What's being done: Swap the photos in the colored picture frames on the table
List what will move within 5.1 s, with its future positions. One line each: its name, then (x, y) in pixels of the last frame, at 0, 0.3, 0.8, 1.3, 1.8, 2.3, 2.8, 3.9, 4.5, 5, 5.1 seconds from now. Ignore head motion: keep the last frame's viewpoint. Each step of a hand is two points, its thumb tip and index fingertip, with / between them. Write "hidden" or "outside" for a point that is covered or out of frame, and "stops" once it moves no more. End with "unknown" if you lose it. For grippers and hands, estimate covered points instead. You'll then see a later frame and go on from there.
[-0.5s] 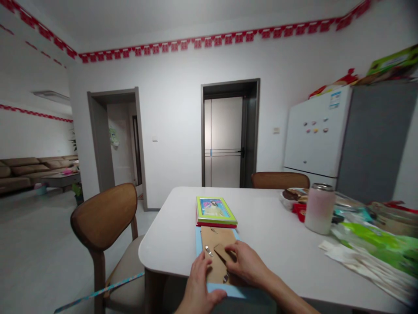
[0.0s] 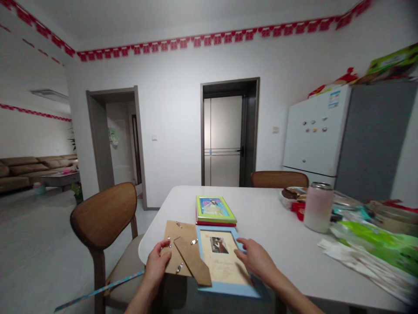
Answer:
light blue picture frame: (223, 256) (226, 258) (229, 256) (238, 263) (237, 265) (236, 262) (236, 262) (236, 262) (236, 262) (231, 257) (231, 257)
brown backing board with stand: (183, 249) (178, 253) (172, 252) (172, 252) (172, 252) (172, 252) (172, 252) (177, 254) (224, 258) (234, 256) (233, 257)
pink portrait photo with cream backing sheet: (223, 256) (223, 256) (228, 251) (200, 254) (201, 257) (206, 232) (238, 258) (235, 261) hidden hidden hidden
left hand: (171, 252)/(171, 242) (163, 255)/(161, 242) (250, 281)/(245, 254) (185, 264)/(181, 253) (201, 286)/(198, 261) (199, 244)/(203, 237) (222, 287)/(217, 260) (162, 279)/(164, 255) (219, 285)/(221, 264) (237, 303)/(232, 282) (237, 309)/(232, 283)
right hand: (235, 248)/(234, 240) (247, 254)/(245, 245) (246, 246)/(248, 231) (260, 256)/(255, 248) (258, 257)/(255, 251) (225, 250)/(219, 249) (249, 249)/(238, 242) (193, 261)/(193, 251) (246, 273)/(236, 261) (251, 269)/(243, 262) (251, 259)/(243, 255)

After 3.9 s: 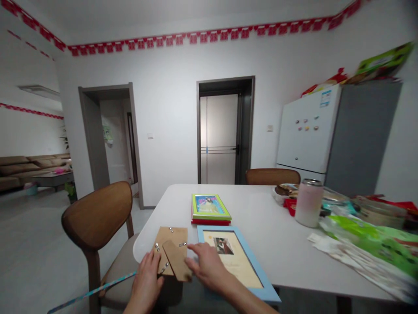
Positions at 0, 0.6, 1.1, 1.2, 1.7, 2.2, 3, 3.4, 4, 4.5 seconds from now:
light blue picture frame: (229, 257) (229, 257) (225, 253) (225, 253) (227, 254) (225, 259) (224, 259) (227, 259) (224, 255) (230, 245)
brown backing board with stand: (170, 251) (216, 254) (227, 252) (226, 253) (227, 254) (223, 259) (221, 255) (227, 254) (229, 254) (240, 244)
left hand: (157, 276)/(159, 253) (213, 281)/(216, 260) (230, 297)/(226, 277) (231, 303)/(226, 278) (231, 294)/(224, 274) (233, 309)/(223, 272) (230, 310)/(223, 280) (229, 308)/(221, 286) (218, 294)/(218, 276) (246, 280)/(245, 263)
right hand: (188, 257)/(188, 248) (240, 268)/(230, 257) (244, 264)/(236, 257) (244, 254)/(237, 250) (246, 250)/(240, 250) (220, 234)/(219, 239) (212, 252)/(211, 258) (212, 258)/(211, 266) (237, 289)/(225, 290) (267, 250)/(258, 244)

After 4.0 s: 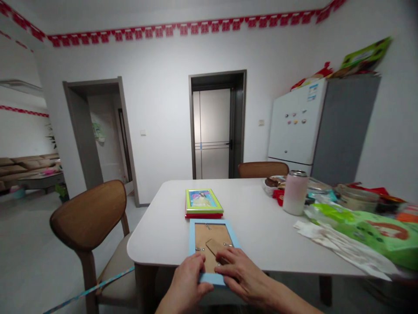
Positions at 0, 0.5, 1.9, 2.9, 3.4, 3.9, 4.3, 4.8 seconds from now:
light blue picture frame: (215, 248) (221, 238) (268, 234) stops
brown backing board with stand: (215, 247) (221, 236) hidden hidden hidden hidden hidden hidden
lime green picture frame: (203, 201) (203, 201) (201, 202) (212, 254) stops
left hand: (210, 285)/(209, 268) (235, 270)/(234, 254) (200, 225)/(197, 223) (236, 289)/(239, 270) (213, 298)/(208, 272) (211, 298)/(205, 265) (210, 297)/(206, 275) (211, 303)/(205, 269)
right hand: (227, 279)/(216, 281) (255, 240)/(247, 235) (202, 215)/(201, 211) (234, 253)/(224, 243) (228, 248)/(222, 246) (216, 266)/(208, 264) (205, 257)/(200, 261) (200, 233)/(201, 237)

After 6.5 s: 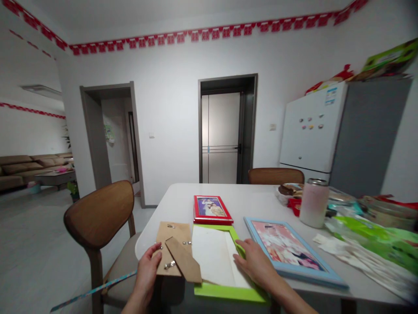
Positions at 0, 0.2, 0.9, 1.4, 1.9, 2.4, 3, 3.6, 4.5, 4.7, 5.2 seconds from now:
brown backing board with stand: (174, 249) (170, 250) (164, 255) (164, 255) (164, 255) (164, 255) (164, 255) (164, 255) (164, 255) (164, 255) (167, 252)
blue portrait photo with white backing sheet: (217, 256) (217, 256) (226, 253) (197, 240) (186, 253) (191, 254) (232, 247) (229, 251) (224, 256) (223, 256) (220, 257)
left hand: (164, 253)/(163, 244) (155, 252)/(155, 244) (244, 294)/(224, 258) (196, 252)/(197, 245) (178, 264)/(178, 265) (183, 260)/(184, 259) (237, 280)/(244, 265) (224, 300)/(211, 264) (216, 313)/(212, 286) (216, 313)/(211, 287) (161, 285)/(171, 256)
right hand: (237, 254)/(235, 244) (240, 256)/(239, 242) (249, 249)/(249, 235) (241, 239)/(242, 223) (246, 257)/(243, 253) (221, 255)/(216, 241) (240, 233)/(227, 234) unknown

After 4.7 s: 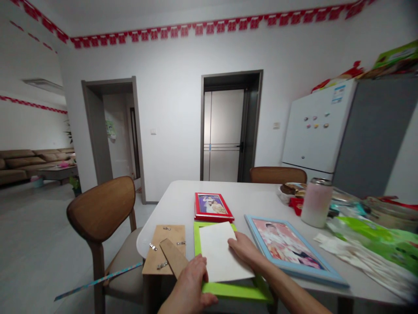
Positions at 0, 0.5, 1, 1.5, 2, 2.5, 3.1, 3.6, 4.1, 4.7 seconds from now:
lime green picture frame: (225, 257) (220, 255) (220, 255) (220, 250) (220, 250) (222, 252) (221, 253) (221, 255) (222, 256) (219, 250)
brown backing board with stand: (167, 249) (168, 247) (216, 248) (226, 250) (221, 250) (223, 252) (219, 250) (218, 255) (216, 255) (233, 251)
left hand: (215, 307)/(211, 281) (161, 278)/(171, 251) (202, 264)/(214, 247) (228, 286)/(222, 266) (223, 301)/(217, 270) (224, 295)/(214, 261) (222, 298)/(215, 268) (221, 301)/(214, 266) (218, 300)/(212, 268) (219, 296)/(216, 271)
right hand: (230, 241)/(224, 237) (224, 246)/(222, 237) (224, 266)/(219, 242) (241, 271)/(232, 256) (234, 244)/(229, 244) (238, 247)/(234, 254) (208, 257)/(207, 259) (211, 231)/(210, 232) (212, 233)/(211, 235) (232, 277)/(222, 270)

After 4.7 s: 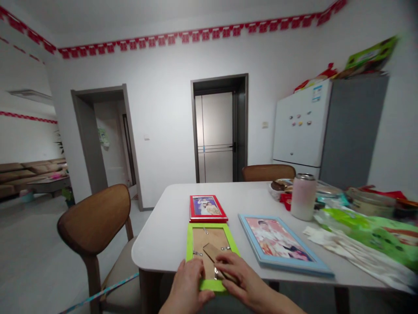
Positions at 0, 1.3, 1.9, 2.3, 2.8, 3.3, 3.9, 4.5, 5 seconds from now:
lime green picture frame: (212, 252) (275, 236) stops
red picture frame: (207, 208) (207, 208) (206, 217) (196, 224) (215, 253) (215, 256) stops
left hand: (214, 299)/(210, 273) (245, 250)/(236, 235) (199, 230)/(199, 232) (204, 235)/(204, 232) (224, 299)/(226, 264) (216, 304)/(216, 283) (215, 301)/(212, 272) (212, 301)/(211, 285) (212, 304)/(211, 285)
right hand: (224, 278)/(216, 271) (289, 230)/(282, 223) (205, 231)/(201, 226) (205, 249)/(199, 233) (232, 250)/(223, 241) (238, 277)/(228, 255) (227, 244)/(224, 247) (209, 264)/(203, 267) (201, 237)/(203, 242)

